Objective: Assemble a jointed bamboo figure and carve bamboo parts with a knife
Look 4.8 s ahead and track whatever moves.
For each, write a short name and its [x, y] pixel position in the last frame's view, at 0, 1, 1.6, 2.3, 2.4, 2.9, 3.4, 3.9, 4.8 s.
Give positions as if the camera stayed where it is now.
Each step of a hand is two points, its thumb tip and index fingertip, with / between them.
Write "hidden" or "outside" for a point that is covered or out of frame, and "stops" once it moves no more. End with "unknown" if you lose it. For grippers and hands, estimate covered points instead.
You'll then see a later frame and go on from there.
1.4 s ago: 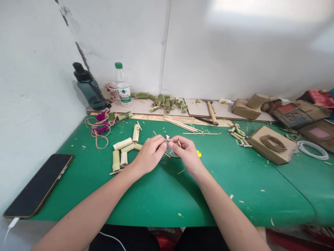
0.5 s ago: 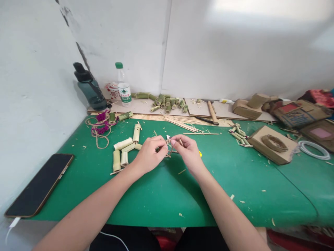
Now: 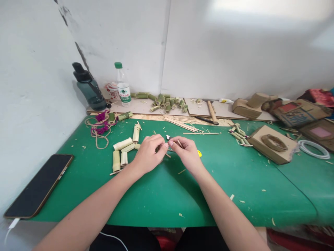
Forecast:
long jute twine: [168, 145] [168, 145] [168, 145] [166, 156] [165, 156] [168, 148] stops
right hand: [168, 142]/[168, 145] [167, 143]/[170, 146] [168, 143]/[170, 147] [169, 145]/[170, 149] [169, 147]/[170, 151] [168, 146]/[170, 151] [169, 146]/[174, 152] [171, 146]/[174, 151] [169, 153]/[171, 156]

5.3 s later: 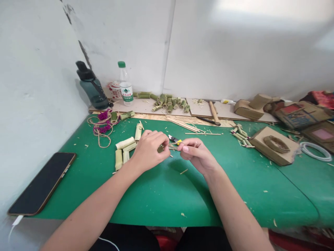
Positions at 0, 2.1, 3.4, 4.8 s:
yellow utility knife: [178, 142] [178, 142] [184, 145] [182, 145]
long jute twine: [174, 148] [182, 139] [171, 146] [175, 149]
left hand: [164, 145]/[165, 147] [163, 145]/[162, 147] [167, 138]/[167, 140] [169, 146]/[172, 146]

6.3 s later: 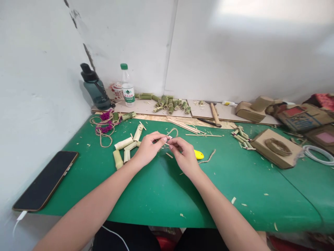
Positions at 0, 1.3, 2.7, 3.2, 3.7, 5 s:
long jute twine: [173, 132] [170, 135] [170, 142] stops
left hand: [167, 138]/[171, 139] [170, 141]/[173, 142] [171, 144]/[163, 138] [171, 143]/[165, 136] [169, 142]/[164, 135] [167, 141]/[168, 139]
right hand: [171, 145]/[168, 145] [171, 141]/[175, 140] [172, 141]/[171, 141] [170, 143]/[170, 140] [166, 148]/[172, 142] [175, 143]/[178, 142]

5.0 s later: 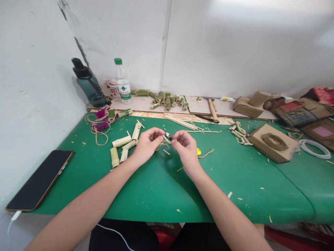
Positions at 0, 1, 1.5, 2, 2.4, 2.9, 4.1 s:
right hand: [171, 140]/[175, 139] [165, 139]/[166, 138] [166, 139]/[169, 137] [165, 141]/[168, 138] [165, 141]/[167, 137] [165, 141]/[166, 139] [164, 140]/[168, 140]

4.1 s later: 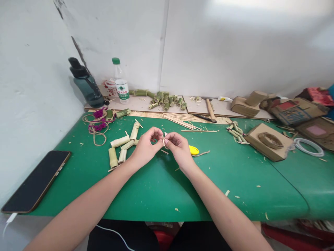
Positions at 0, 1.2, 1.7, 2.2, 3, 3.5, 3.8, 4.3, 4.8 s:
left hand: [164, 140]/[162, 137] [162, 140]/[158, 127] [161, 139]/[162, 137] [163, 140]/[165, 141] stops

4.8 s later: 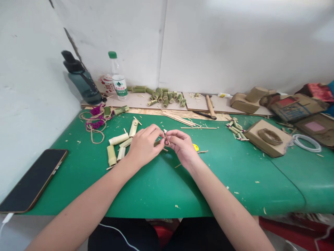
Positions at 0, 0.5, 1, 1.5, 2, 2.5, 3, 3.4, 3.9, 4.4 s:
jointed bamboo figure: [128, 142] [128, 141] [129, 142] [128, 142] [133, 142] [137, 141] [135, 141] [136, 141] [130, 142] [130, 142]
long jute twine: [165, 140] [164, 140] [160, 135] [162, 135] [154, 136] [157, 131] [152, 129] [151, 134] [119, 141] [119, 141]
small bamboo peg: [167, 139] [166, 140] [167, 140] [169, 139] [171, 140] [173, 138] [176, 138] [175, 138] [172, 137] [169, 135]
left hand: [162, 139]/[162, 138] [160, 137]/[160, 140] [158, 131]/[152, 129] [164, 137]/[159, 129] [152, 126]/[148, 124] [152, 127]/[138, 134] [142, 119]/[134, 122] [142, 127]/[141, 127] [167, 143]/[166, 138] [164, 137]/[164, 141]
right hand: [167, 138]/[168, 135] [168, 138]/[165, 136] [168, 138]/[165, 136] [169, 137]/[166, 135] [171, 136]/[168, 134] [173, 136]/[171, 133] [176, 135]/[174, 133] [176, 134]/[174, 132] [172, 134]/[171, 131] [165, 139]/[166, 130]

